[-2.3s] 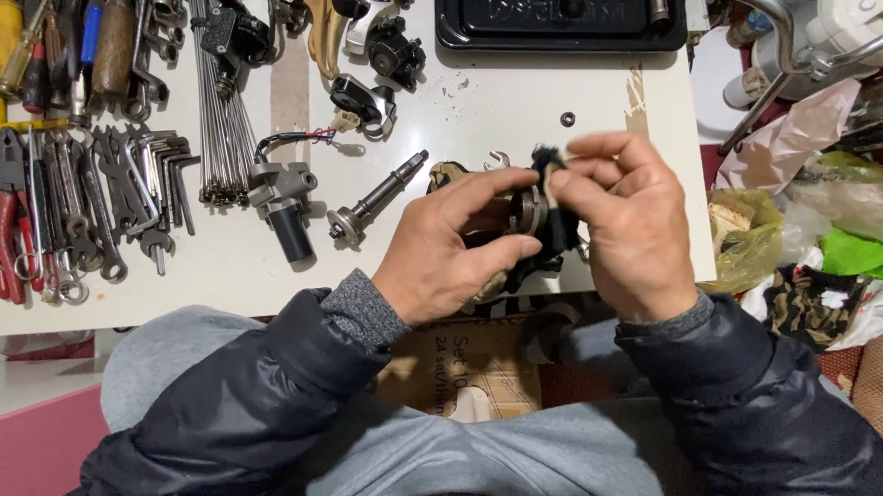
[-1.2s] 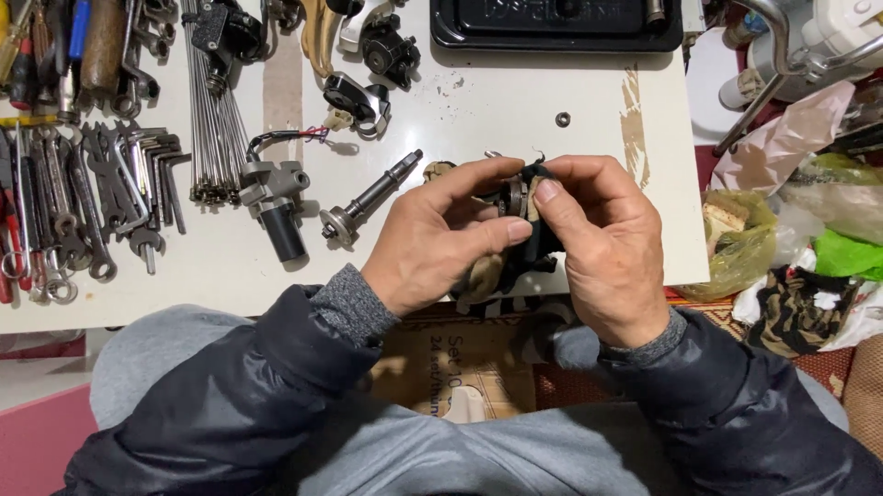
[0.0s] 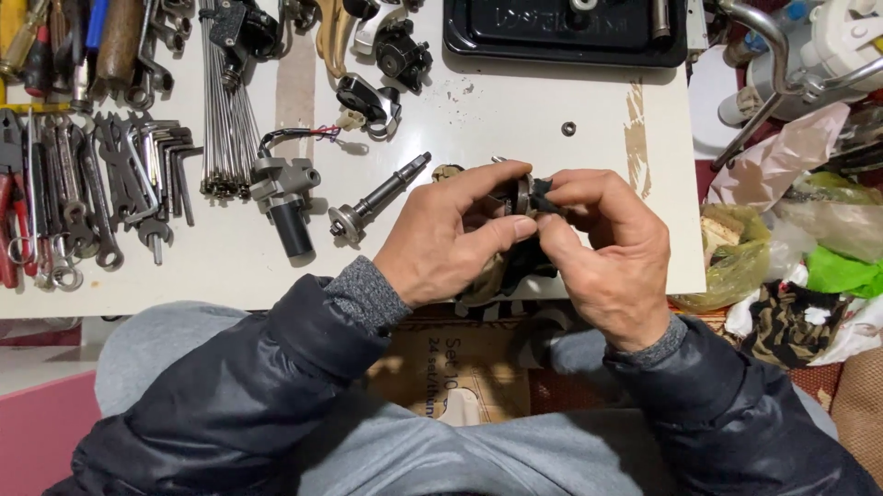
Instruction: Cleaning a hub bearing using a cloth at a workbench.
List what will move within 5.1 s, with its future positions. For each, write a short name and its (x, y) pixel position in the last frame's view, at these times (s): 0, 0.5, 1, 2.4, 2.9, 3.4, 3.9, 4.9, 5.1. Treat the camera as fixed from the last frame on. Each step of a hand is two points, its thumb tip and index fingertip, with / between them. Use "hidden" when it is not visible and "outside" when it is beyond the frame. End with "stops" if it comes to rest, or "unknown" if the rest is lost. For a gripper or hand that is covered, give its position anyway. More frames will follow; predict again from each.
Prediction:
round metal hub bearing: (521, 197) (516, 208) (516, 188) (504, 210) (503, 193) (499, 191) (507, 199) (505, 188) (507, 189)
black and tan camouflage cloth: (521, 256) (529, 252) (539, 220) (510, 253) (501, 248) (507, 240) (491, 253) (494, 251) (514, 244)
left hand: (528, 226)/(530, 167) (526, 232)/(528, 175) (517, 221)/(524, 157) (506, 237)/(510, 174) (511, 219)/(507, 163) (508, 222)/(506, 157) (501, 218)/(509, 184) (493, 202)/(518, 160) (490, 195)/(514, 159)
right hand: (549, 219)/(548, 199) (544, 207)/(552, 195) (591, 172)/(598, 150) (533, 190)/(539, 186) (532, 198)/(534, 187) (534, 190)/(530, 179) (530, 226)/(518, 217) (526, 206)/(522, 192) (561, 192)/(558, 179)

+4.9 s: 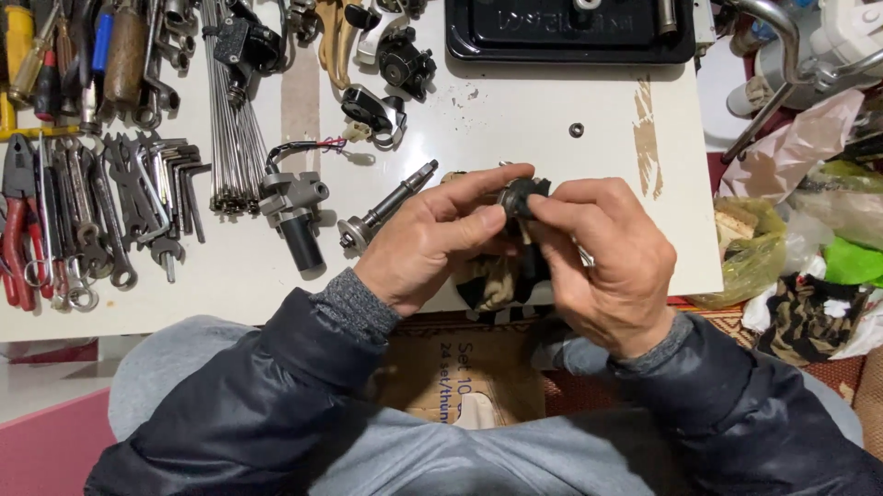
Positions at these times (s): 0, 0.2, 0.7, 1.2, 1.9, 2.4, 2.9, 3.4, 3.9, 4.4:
round metal hub bearing: (516, 200) (518, 200) (514, 211) (509, 209) (503, 219) (513, 198) (513, 186) (501, 184) (514, 212) (536, 187)
black and tan camouflage cloth: (508, 265) (527, 255) (531, 260) (532, 264) (520, 260) (524, 260) (514, 269) (506, 263) (505, 273) (532, 252)
left hand: (505, 215)/(528, 169) (501, 208)/(523, 169) (494, 201)/(532, 179) (491, 186)/(527, 199) (498, 195)/(513, 234) (503, 214)/(523, 163) (517, 217)/(515, 154) (504, 204)/(503, 155) (510, 194)/(496, 208) (515, 235)/(522, 243)
right hand: (539, 218)/(533, 204) (573, 201)/(570, 188) (547, 182)/(542, 171) (545, 199)/(538, 186) (523, 195)/(515, 187) (550, 194)/(549, 193) (537, 233)/(532, 222) (538, 226)/(534, 219) (532, 223)/(534, 192) (569, 193)/(579, 168)

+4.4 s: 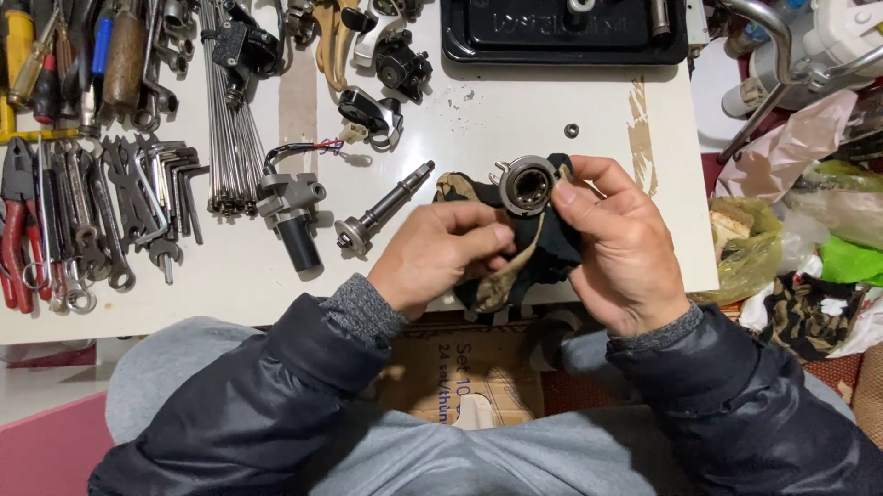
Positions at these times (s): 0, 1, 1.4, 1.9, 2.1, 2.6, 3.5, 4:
round metal hub bearing: (527, 186) (527, 195) (516, 202) (508, 212) (507, 201) (515, 205) (523, 223) (528, 231)
black and tan camouflage cloth: (524, 251) (526, 258) (529, 262) (516, 263) (515, 261) (516, 264) (532, 257) (526, 276)
left hand: (507, 234)/(514, 242) (513, 241)/(508, 172) (521, 239)/(520, 176) (523, 246)/(512, 184) (522, 239)/(507, 171) (519, 237)/(520, 178) (533, 251)/(523, 200) (542, 260)/(528, 206)
right hand: (560, 192)/(569, 167) (561, 196)/(559, 174) (551, 201)/(550, 182) (536, 215)/(518, 194) (539, 222)/(521, 182) (537, 226)/(541, 197) (554, 207)/(554, 202) (553, 213)/(545, 214)

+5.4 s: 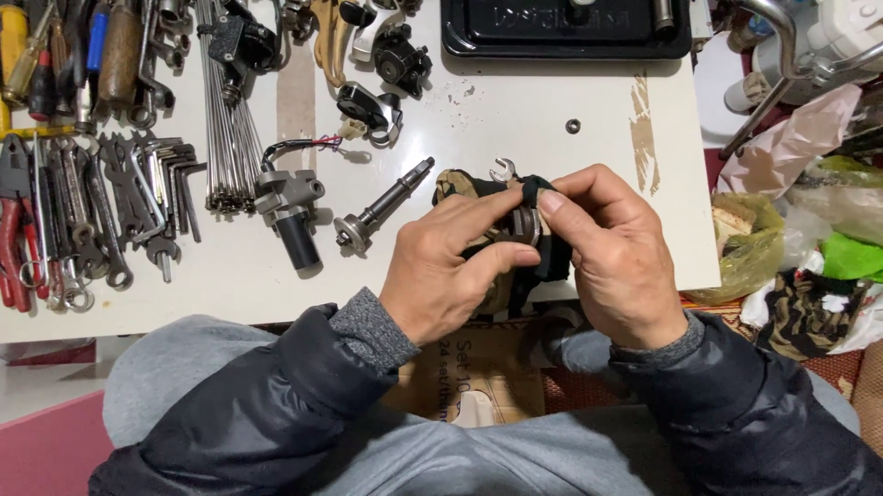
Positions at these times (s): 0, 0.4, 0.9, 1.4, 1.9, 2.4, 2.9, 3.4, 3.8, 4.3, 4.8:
round metal hub bearing: (524, 225) (522, 219) (525, 223) (517, 219) (520, 232) (520, 230) (519, 226) (510, 200) (503, 190) (512, 198) (526, 231)
black and tan camouflage cloth: (530, 265) (526, 266) (527, 268) (528, 268) (539, 255) (534, 266) (537, 257) (540, 233) (548, 227) (531, 256) (543, 262)
left hand: (532, 252)/(524, 193) (531, 246)/(521, 187) (534, 249)/(523, 189) (531, 251)/(513, 174) (542, 265)/(524, 190) (542, 262)/(527, 194) (535, 258)/(530, 186) (513, 223)/(519, 168) (485, 185)/(511, 164) (494, 196)/(523, 169) (511, 223)/(539, 192)
right hand: (548, 199)/(550, 207) (548, 208)/(548, 217) (548, 204)/(551, 214) (547, 213)/(548, 205) (546, 209)/(547, 215) (543, 214)/(544, 216) (546, 204)/(545, 203) (590, 182)/(592, 183) (611, 175)/(615, 171) (560, 207)/(554, 183) (558, 197)/(559, 190)

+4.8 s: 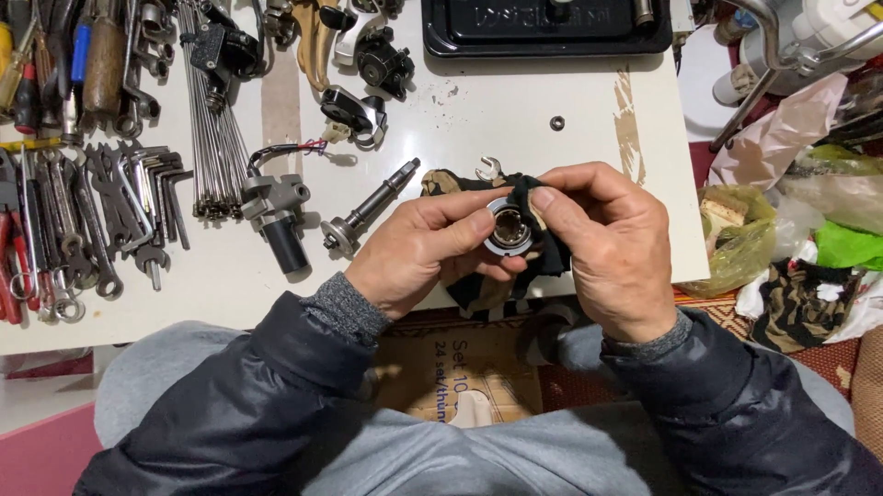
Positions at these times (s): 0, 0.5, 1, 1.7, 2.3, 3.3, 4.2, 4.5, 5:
round metal hub bearing: (508, 227) (512, 235) (496, 212) (501, 212) (497, 205) (498, 210) (503, 220) (506, 240) (506, 222)
black and tan camouflage cloth: (526, 258) (510, 264) (502, 268) (501, 262) (494, 263) (499, 265) (501, 264) (507, 266) (509, 264)
left hand: (492, 220)/(521, 189) (499, 234)/(522, 196) (488, 215)/(508, 172) (493, 220)/(510, 177) (488, 214)/(503, 170) (492, 223)/(506, 176) (495, 229)/(514, 188) (499, 245)/(526, 208) (501, 233)/(519, 190)
right hand: (538, 193)/(539, 186) (545, 194)/(545, 187) (533, 212)/(540, 199) (535, 217)/(537, 215) (529, 222)/(534, 222) (529, 215)/(533, 204) (535, 215)/(537, 210) (530, 217)/(535, 213) (540, 202)/(545, 198)

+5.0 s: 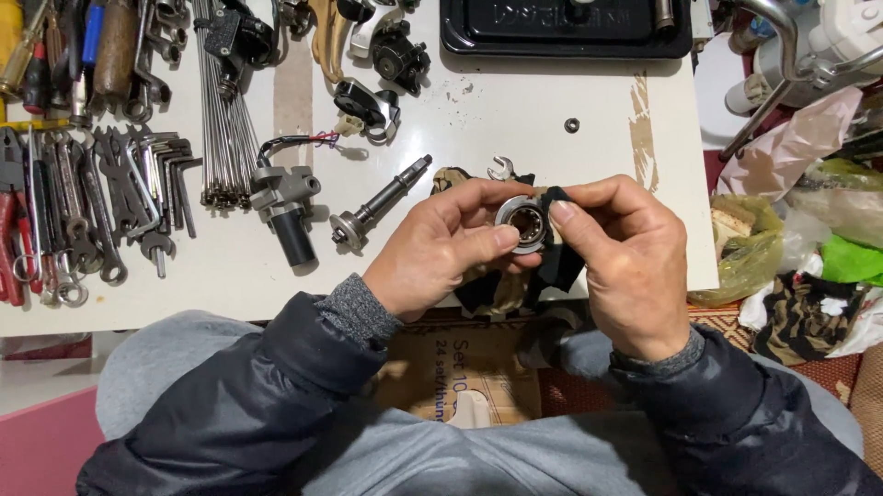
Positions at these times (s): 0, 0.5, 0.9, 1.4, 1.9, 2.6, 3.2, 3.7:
round metal hub bearing: (521, 225) (517, 217) (506, 206) (513, 218) (516, 216) (507, 208) (491, 208) (497, 218)
black and tan camouflage cloth: (524, 267) (519, 268) (505, 268) (507, 270) (511, 267) (532, 246) (493, 267) (493, 267)
left hand: (516, 235)/(536, 193) (515, 240)/(523, 170) (513, 234)/(517, 174) (520, 245)/(526, 184) (504, 218)/(518, 187) (497, 201)/(513, 174) (483, 176)/(489, 184) (494, 194)/(494, 195)
right hand: (557, 206)/(562, 202) (552, 213)/(557, 209) (539, 233)/(543, 225) (546, 230)/(552, 227) (552, 221)/(559, 217) (582, 188)/(593, 181) (504, 251)/(522, 168) (487, 245)/(477, 198)

